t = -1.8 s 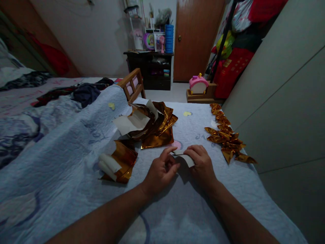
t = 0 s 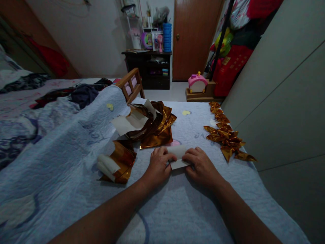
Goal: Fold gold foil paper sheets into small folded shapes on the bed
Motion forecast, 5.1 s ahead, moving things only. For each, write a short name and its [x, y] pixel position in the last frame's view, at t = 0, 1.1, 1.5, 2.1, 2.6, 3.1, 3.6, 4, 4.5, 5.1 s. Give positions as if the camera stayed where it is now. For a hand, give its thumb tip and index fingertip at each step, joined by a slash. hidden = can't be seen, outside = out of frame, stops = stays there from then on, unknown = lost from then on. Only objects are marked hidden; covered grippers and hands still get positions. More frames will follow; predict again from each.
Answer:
gold foil paper sheet: [179, 157] [180, 155] [180, 155] [180, 155] [180, 156] [178, 156] [179, 156] [179, 151] [177, 151] [176, 150]
left hand: [170, 164]/[177, 162] [178, 163]/[180, 166] [176, 162]/[179, 162] [174, 160]/[176, 162] [173, 162]/[177, 162] [171, 160]/[169, 154] [171, 160]/[169, 152] [174, 154]/[171, 146] [175, 151]/[176, 148] [174, 150]/[175, 148]
right hand: [189, 166]/[182, 164] [189, 162]/[185, 163] [187, 158]/[186, 159] [186, 155]/[185, 159] [186, 157]/[187, 159] [187, 156]/[187, 154] [186, 156]/[190, 156] [185, 154]/[191, 156] [183, 155]/[187, 153] [183, 156]/[185, 155]

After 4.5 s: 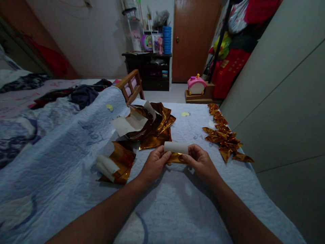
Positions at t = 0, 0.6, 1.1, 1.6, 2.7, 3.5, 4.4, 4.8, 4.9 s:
left hand: [174, 152]/[175, 149] [173, 151]/[174, 149] [177, 155]/[176, 147] [177, 155]/[177, 147] [176, 155]/[177, 147] [176, 155]/[175, 147] [172, 153]/[170, 154] stops
right hand: [182, 156]/[185, 154] [182, 157]/[183, 155] [181, 157]/[184, 158] [182, 157]/[184, 159] [182, 156]/[183, 160] [180, 156]/[177, 154] [181, 154]/[179, 153] stops

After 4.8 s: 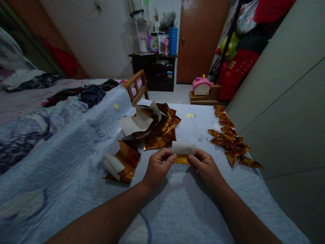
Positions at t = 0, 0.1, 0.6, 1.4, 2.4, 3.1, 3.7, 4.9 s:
gold foil paper sheet: [183, 152] [183, 153] [182, 152] [182, 153] [182, 154] [181, 158] [180, 160] [179, 161]
left hand: [177, 155]/[175, 158] [176, 155]/[175, 158] [175, 154]/[174, 154] [175, 153]/[174, 155] [175, 155]/[174, 155] [174, 159]/[176, 153] [173, 160]/[176, 160] [175, 165]/[178, 164]
right hand: [187, 156]/[185, 157] [187, 156]/[186, 157] [187, 156]/[186, 157] [188, 156]/[186, 157] [189, 157]/[189, 159] [189, 159]/[186, 159] [188, 160]/[185, 160] [178, 163]/[183, 161]

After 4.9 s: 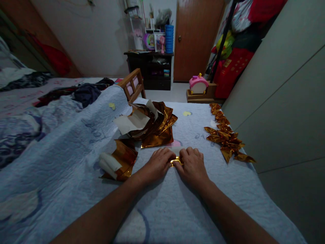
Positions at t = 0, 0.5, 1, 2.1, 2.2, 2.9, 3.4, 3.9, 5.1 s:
left hand: [172, 162]/[175, 161] [171, 163]/[175, 161] [172, 162]/[175, 161] [172, 164]/[170, 157] [172, 163]/[172, 157] [173, 169]/[175, 168] [175, 167]/[179, 165] [173, 159]/[175, 159] [176, 163]/[183, 161]
right hand: [175, 161]/[180, 159] [186, 160]/[184, 145] [187, 157]/[182, 154] [179, 160]/[179, 161] [176, 162]/[179, 162] [185, 161]/[178, 148] [187, 167]/[181, 154] [189, 159]/[184, 160] [181, 167]/[177, 167]

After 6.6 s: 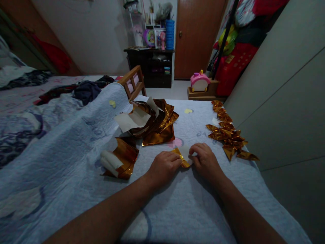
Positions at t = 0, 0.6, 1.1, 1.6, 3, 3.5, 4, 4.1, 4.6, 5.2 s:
right hand: [195, 157]/[190, 157] [185, 165]/[186, 167] [184, 164]/[184, 168] [185, 168]/[181, 169] [186, 162]/[185, 165] [186, 162]/[186, 165] stops

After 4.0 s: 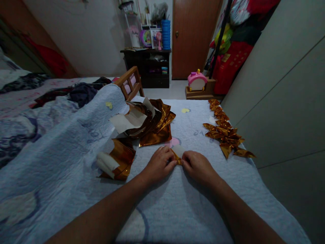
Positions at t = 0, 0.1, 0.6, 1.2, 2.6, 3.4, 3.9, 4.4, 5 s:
left hand: [176, 161]/[174, 164] [176, 161]/[174, 164] [176, 160]/[174, 163] [177, 162]/[174, 164] [178, 162]/[174, 163] [177, 162]/[175, 163] [175, 162]/[175, 162] [174, 162]/[176, 155] [175, 163]/[179, 151]
right hand: [183, 160]/[183, 164] [183, 161]/[183, 164] [183, 159]/[183, 163] [183, 159]/[184, 163] [183, 160]/[183, 163] [180, 161]/[181, 152] [183, 162]/[178, 145] [187, 163]/[178, 145] [191, 166]/[182, 143]

